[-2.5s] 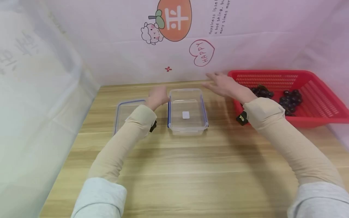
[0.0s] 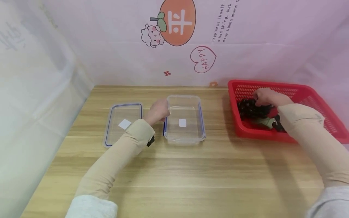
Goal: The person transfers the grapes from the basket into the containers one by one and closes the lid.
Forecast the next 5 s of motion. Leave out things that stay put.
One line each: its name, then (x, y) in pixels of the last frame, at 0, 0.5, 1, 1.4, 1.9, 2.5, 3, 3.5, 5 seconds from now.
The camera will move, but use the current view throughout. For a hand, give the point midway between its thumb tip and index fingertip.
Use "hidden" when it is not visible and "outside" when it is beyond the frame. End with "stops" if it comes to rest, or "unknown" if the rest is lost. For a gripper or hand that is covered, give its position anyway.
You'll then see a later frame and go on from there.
dark grape bunch with green leaves: (253, 109) (239, 105) (221, 99) (202, 94) (178, 107) (177, 115) (178, 115) (179, 113) (185, 116)

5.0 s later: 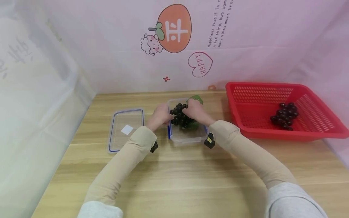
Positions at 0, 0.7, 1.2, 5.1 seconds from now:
dark grape bunch with green leaves: (182, 117) (182, 106) (183, 108) (183, 111)
right hand: (191, 110) (190, 98) (194, 102) unknown

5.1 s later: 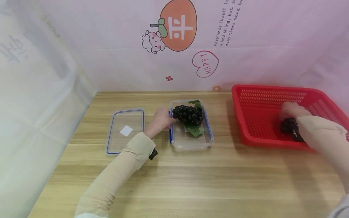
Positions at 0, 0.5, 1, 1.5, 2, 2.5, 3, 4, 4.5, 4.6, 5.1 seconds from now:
dark purple grape bunch: hidden hidden (286, 107) (256, 102) (214, 110) (192, 125) (192, 130) stops

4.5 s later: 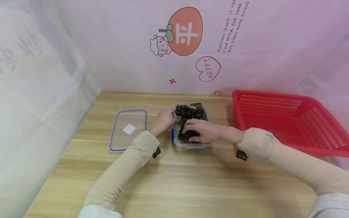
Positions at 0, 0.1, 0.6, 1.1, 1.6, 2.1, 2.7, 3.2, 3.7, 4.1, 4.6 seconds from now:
clear lid with blue seal: (129, 130) (129, 130) (129, 130) (129, 130) (129, 130) (129, 130) (129, 130) (129, 129) (130, 126) (133, 119) (150, 113)
left hand: (179, 121) (179, 121) (180, 121) (179, 122) (179, 122) (163, 120) (113, 125) (113, 126) (114, 125) (119, 118) (136, 110)
right hand: (190, 137) (191, 135) (205, 119) (216, 122) (214, 122) stops

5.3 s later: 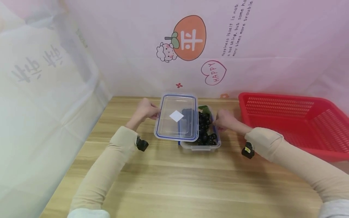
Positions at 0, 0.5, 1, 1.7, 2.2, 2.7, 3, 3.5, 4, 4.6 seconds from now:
clear lid with blue seal: (177, 116) (190, 116) (196, 106) (199, 90) (198, 105) (198, 115) (198, 119) (198, 122) stops
left hand: (163, 112) (176, 111) (179, 98) (182, 93) (183, 104) (186, 114) (187, 118) (187, 122) stops
right hand: (220, 126) (217, 109) (221, 102) (223, 99) (220, 113) (219, 122) (219, 125) (217, 124) (218, 125) (217, 127)

